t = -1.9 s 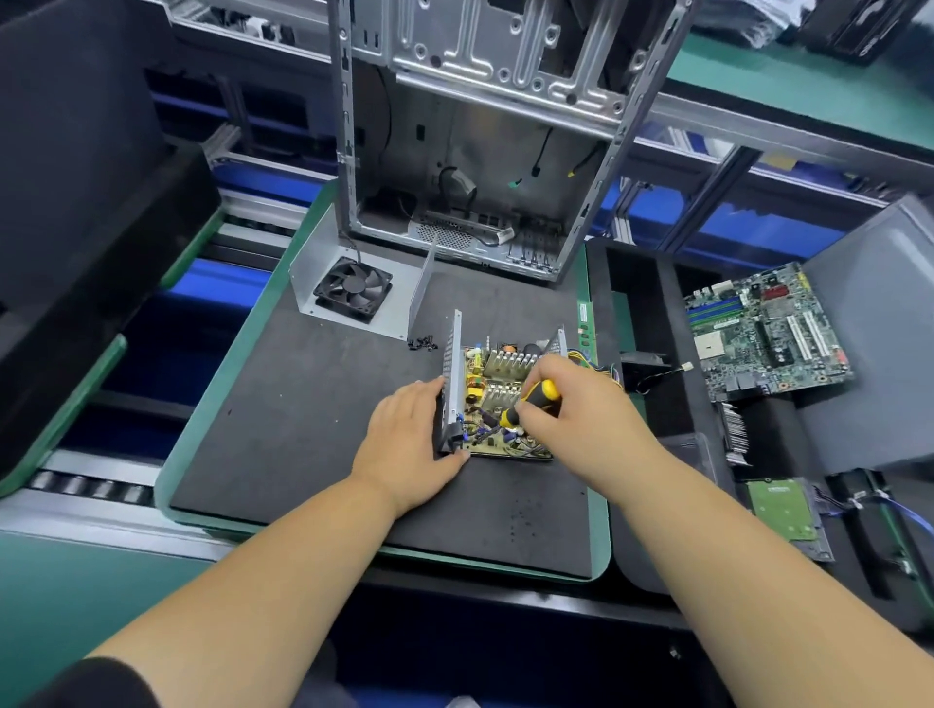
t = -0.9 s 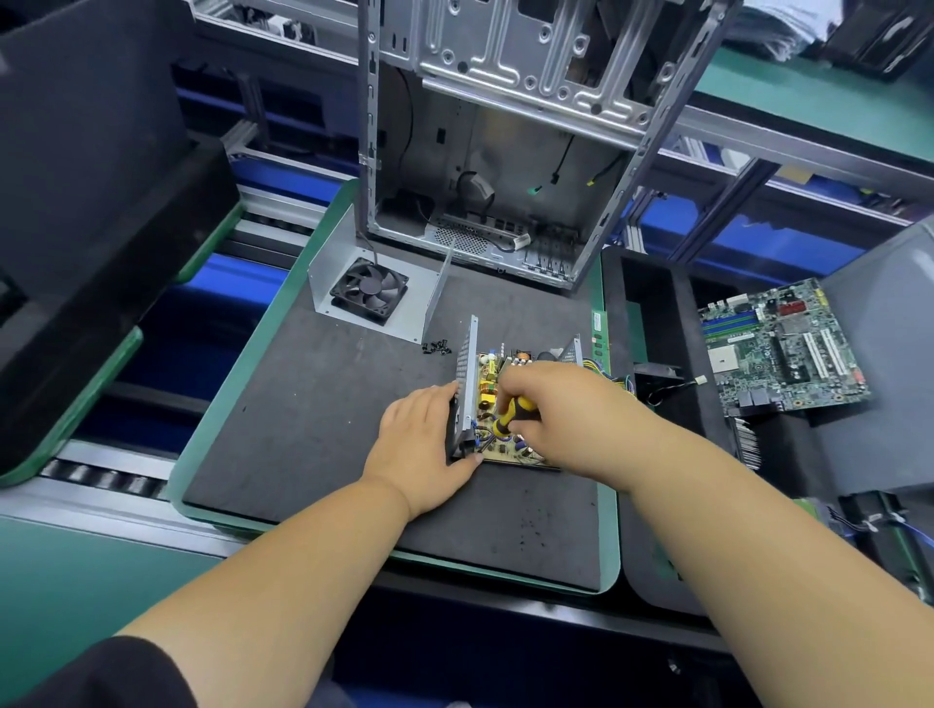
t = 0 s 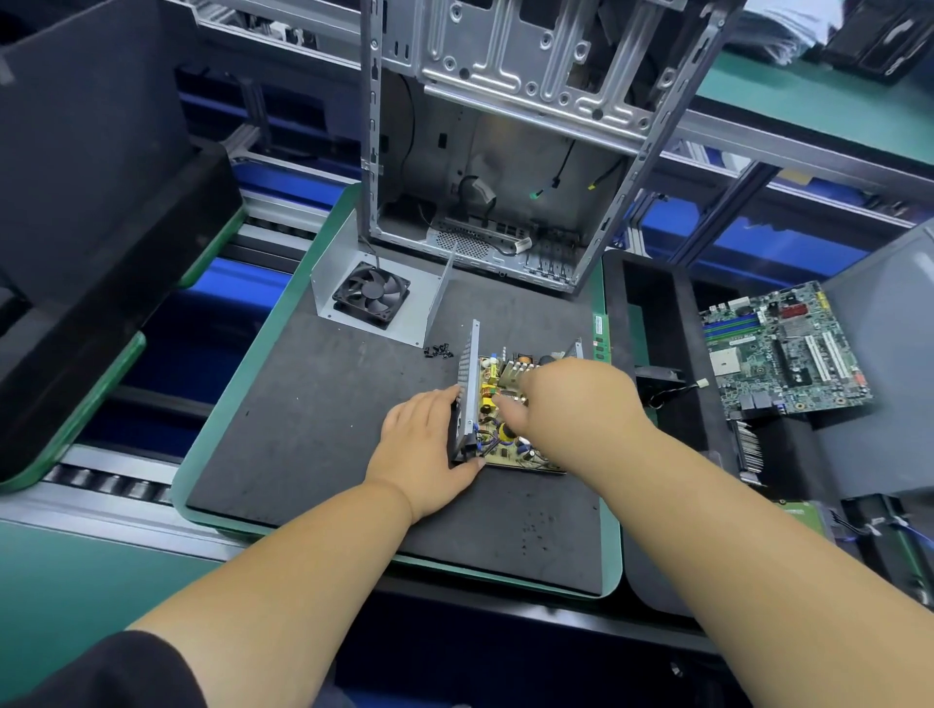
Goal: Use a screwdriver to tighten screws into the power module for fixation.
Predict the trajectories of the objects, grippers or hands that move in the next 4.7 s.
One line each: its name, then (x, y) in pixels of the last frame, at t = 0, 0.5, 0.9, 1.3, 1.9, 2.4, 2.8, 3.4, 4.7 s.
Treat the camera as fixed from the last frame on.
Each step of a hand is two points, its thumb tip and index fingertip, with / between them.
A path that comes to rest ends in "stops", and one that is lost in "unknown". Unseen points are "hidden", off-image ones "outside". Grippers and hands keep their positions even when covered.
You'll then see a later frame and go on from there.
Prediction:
yellow and black screwdriver: (506, 429) (507, 426) (512, 421) (508, 409) (508, 426) (507, 427) (508, 425) (509, 414) (506, 431)
right hand: (498, 387)/(539, 404) (492, 387)/(515, 381) (504, 382)/(498, 369) (498, 396)/(503, 369) (496, 393)/(503, 384) (499, 397)/(502, 382) (495, 397)/(504, 376) (505, 400)/(504, 382) (505, 383)/(520, 385)

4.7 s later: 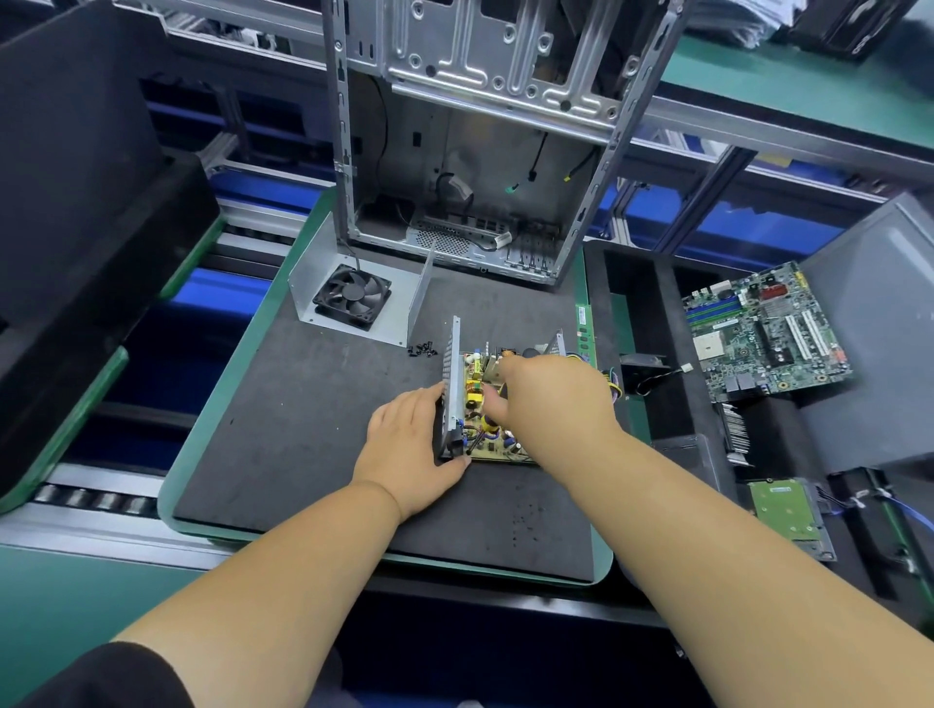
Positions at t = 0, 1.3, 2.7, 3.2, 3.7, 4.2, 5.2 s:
yellow and black screwdriver: (490, 425) (571, 345) (535, 273) (566, 243) (640, 272) (717, 354) (703, 448)
small black screw: hidden hidden hidden hidden (520, 280) (595, 348) (586, 445)
left hand: (466, 456)/(447, 383) (400, 388)/(404, 387) (424, 356)/(421, 354) (419, 252)/(419, 249) (512, 281)/(522, 276) (566, 347)/(575, 342) (537, 445)/(548, 398)
right hand: (486, 378)/(502, 379) (583, 316)/(591, 335) (549, 252)/(551, 264) (597, 226)/(591, 233) (679, 255)/(671, 262) (756, 335)/(753, 347) (745, 431)/(735, 440)

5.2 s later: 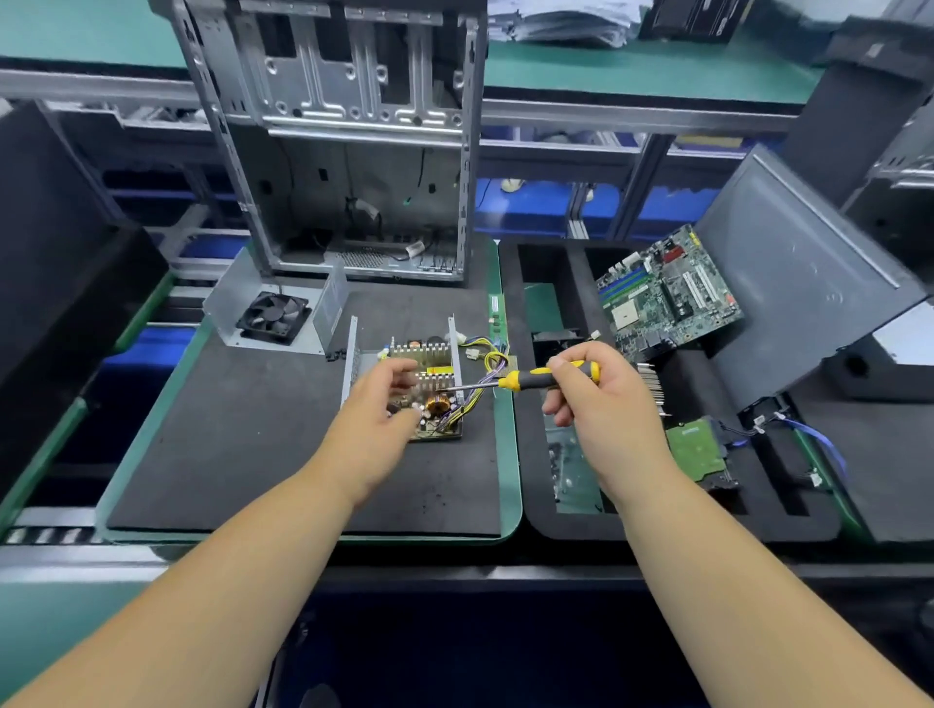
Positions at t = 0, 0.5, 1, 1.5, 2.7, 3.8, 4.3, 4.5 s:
yellow and black screwdriver: (525, 380) (509, 403) (477, 408) (459, 403) (455, 403) stops
left hand: (414, 410)/(420, 368) (448, 425)/(429, 370) (441, 418)/(428, 372) (441, 417)/(431, 372) (443, 419)/(431, 371) (450, 438)/(429, 371) stops
right hand: (557, 358)/(549, 367) (532, 386)/(530, 393) (479, 400)/(485, 401) (460, 395)/(468, 394) (461, 398)/(459, 391) (440, 389)/(465, 382) (452, 385)/(462, 370) (445, 373)/(475, 379)

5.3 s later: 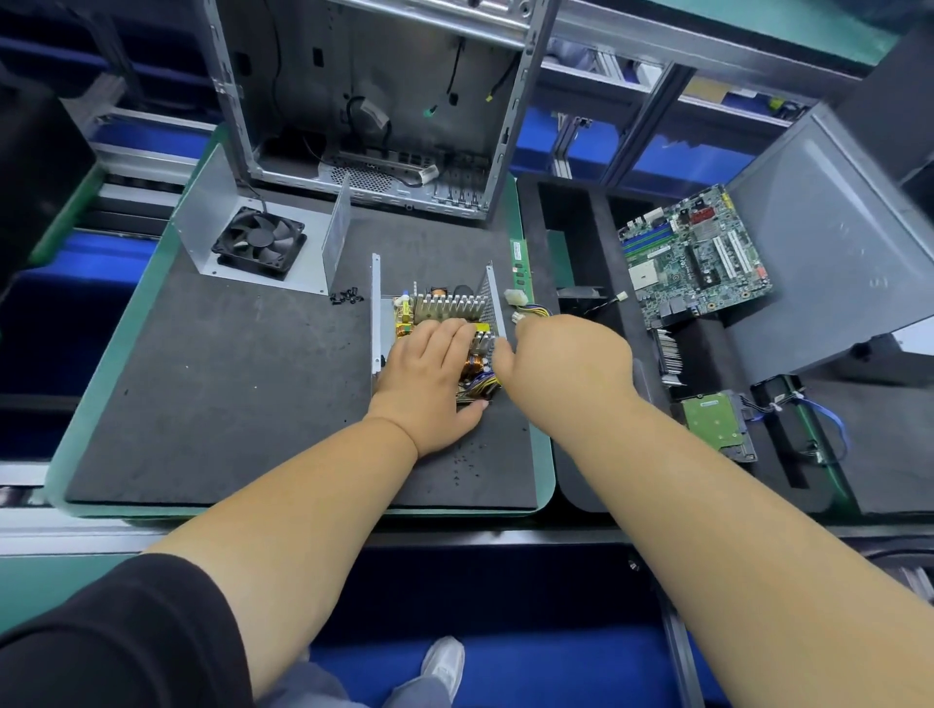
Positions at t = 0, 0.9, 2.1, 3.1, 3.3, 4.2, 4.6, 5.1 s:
yellow and black screwdriver: (499, 380) (508, 373) (494, 375) (507, 377) (509, 375) (503, 372) (498, 374) (554, 354)
left hand: (481, 402)/(460, 328) (481, 402)/(459, 327) (480, 400)/(459, 329) (482, 401)/(461, 327) (482, 402)/(462, 327) (482, 401)/(461, 325) (480, 400)/(461, 333) (478, 381)/(474, 310)
right hand: (508, 332)/(530, 349) (515, 350)/(527, 336) (500, 338)/(521, 326) (501, 352)/(533, 353) (510, 327)/(548, 360) (519, 356)/(521, 338) (506, 351)/(513, 336) (561, 349)/(563, 340)

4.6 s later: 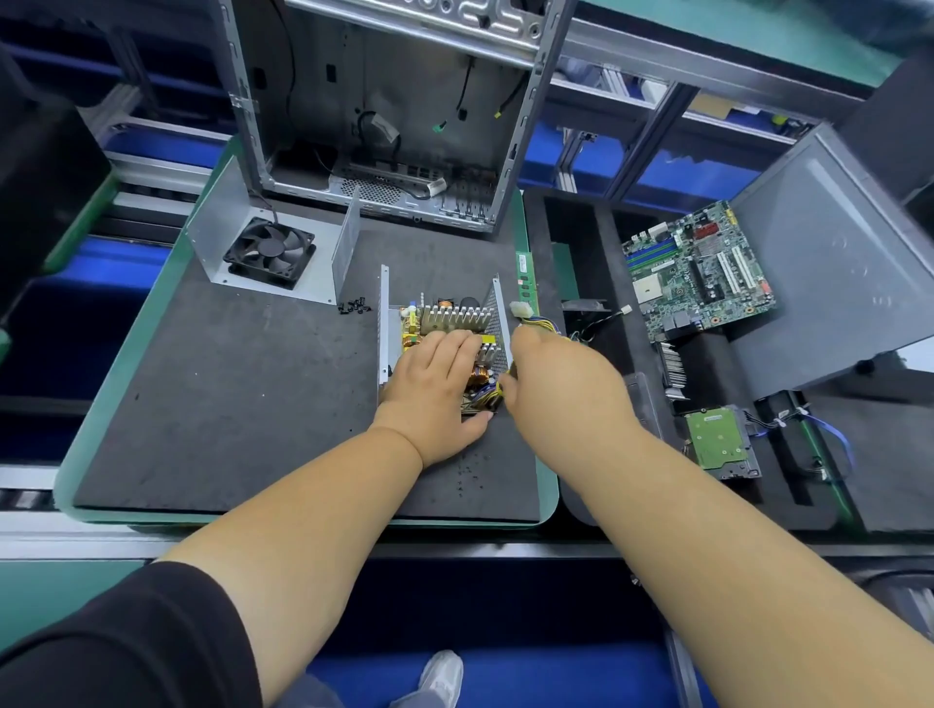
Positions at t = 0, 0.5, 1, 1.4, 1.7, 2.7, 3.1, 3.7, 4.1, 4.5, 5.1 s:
yellow and black screwdriver: (504, 387) (561, 368) (572, 296) (587, 309) (603, 325) (501, 282) (488, 285) (476, 296) (475, 308) (514, 303) (517, 277)
open power supply module with cables: (445, 349) (445, 349) (445, 349) (445, 349) (450, 357) (457, 371) (469, 383) (460, 382) (460, 381) (461, 379) (466, 375)
left hand: (485, 412)/(467, 344) (484, 393)/(480, 323) (387, 338)/(397, 340) (349, 296)/(364, 298) (372, 282)/(378, 263) (404, 322)/(368, 322) (401, 358)/(378, 378) (420, 315)/(443, 295) (415, 293)/(430, 296) (448, 298)/(431, 301) (416, 312)/(382, 313)
right hand: (512, 364)/(519, 350) (567, 364)/(569, 355) (581, 313)/(553, 301) (566, 343)/(554, 332) (566, 340)/(581, 332) (495, 317)/(476, 271) (493, 318)/(455, 241) (475, 309)/(438, 279) (447, 329)/(469, 266) (504, 318)/(518, 269) (514, 307)/(519, 306)

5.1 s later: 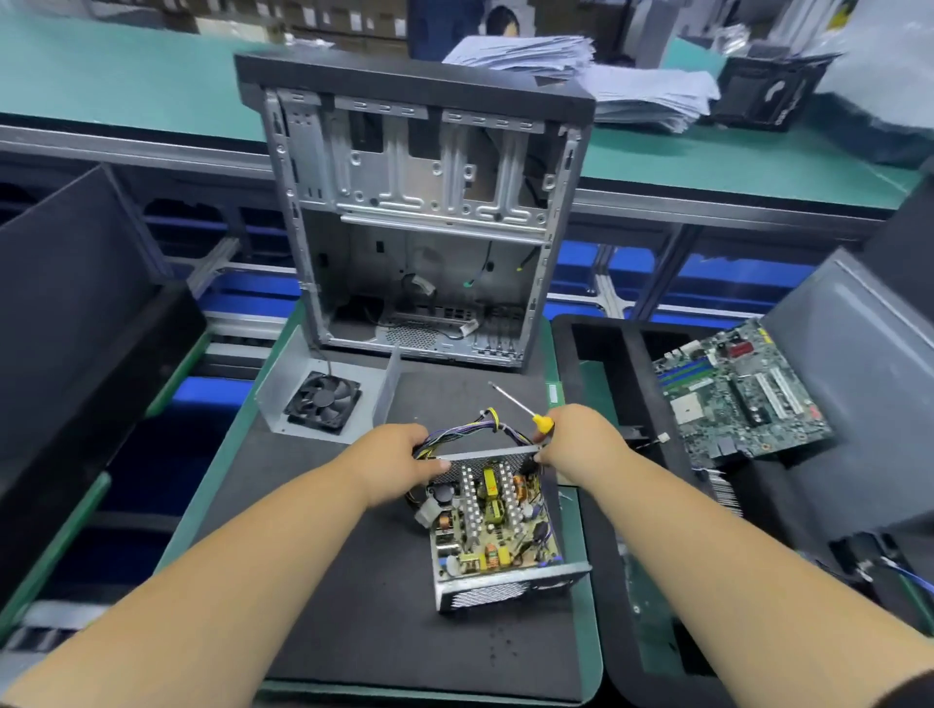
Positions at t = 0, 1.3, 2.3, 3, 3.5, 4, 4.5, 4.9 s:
yellow and black screwdriver: (541, 422) (505, 401) (513, 390) (539, 346) (568, 377) (573, 374) (571, 389) (582, 390)
open power supply module with cables: (496, 523) (482, 495) (482, 495) (482, 495) (482, 495) (482, 495) (479, 496) (475, 504)
small black screw: hidden hidden hidden (438, 352) (469, 381) (486, 375) (490, 380) (514, 394)
left hand: (445, 463)/(415, 464) (376, 458)/(382, 454) (378, 449)/(380, 449) (422, 365)/(433, 358) (457, 383)/(468, 381) (468, 367)/(485, 360) (445, 438)/(450, 409) (474, 427)/(462, 403)
right hand: (540, 452)/(546, 449) (497, 414)/(483, 407) (517, 407)/(517, 392) (554, 334)/(551, 341) (579, 361)/(585, 372) (591, 369)/(590, 373) (591, 381)/(593, 389) (590, 379)/(599, 387)

